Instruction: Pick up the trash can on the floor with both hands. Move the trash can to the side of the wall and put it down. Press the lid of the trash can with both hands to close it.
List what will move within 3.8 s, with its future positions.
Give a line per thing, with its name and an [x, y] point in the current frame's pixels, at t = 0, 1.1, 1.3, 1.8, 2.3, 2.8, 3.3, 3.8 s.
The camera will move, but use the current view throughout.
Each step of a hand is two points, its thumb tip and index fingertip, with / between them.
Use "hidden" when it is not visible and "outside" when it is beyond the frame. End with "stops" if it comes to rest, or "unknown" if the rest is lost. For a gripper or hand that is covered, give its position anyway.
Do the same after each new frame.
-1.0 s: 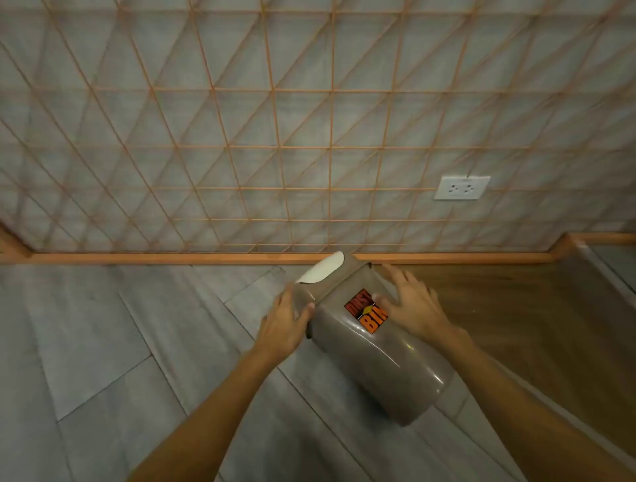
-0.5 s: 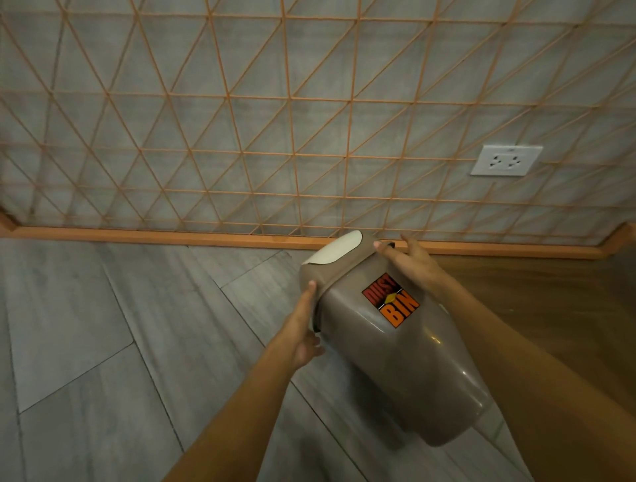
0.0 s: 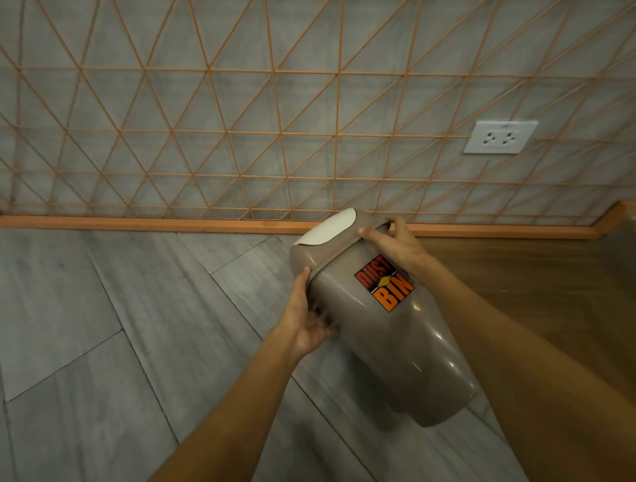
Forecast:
gray-brown dust bin with white swing lid: [383, 314] [381, 288] [375, 297] [377, 312] [375, 298] [373, 268] [369, 230] [366, 211]
left hand: [317, 267]/[331, 293] [318, 212]/[326, 223] [321, 227]/[328, 233] [371, 313]/[303, 219] [361, 328]/[327, 257] [360, 284]/[328, 227] [360, 232]/[334, 183] [359, 207]/[333, 162]
right hand: [356, 225]/[380, 218] [408, 306]/[459, 265] [404, 324]/[457, 280] [405, 345]/[489, 249] [394, 332]/[440, 256] [390, 295]/[426, 225] [385, 243]/[417, 180] [382, 218]/[410, 158]

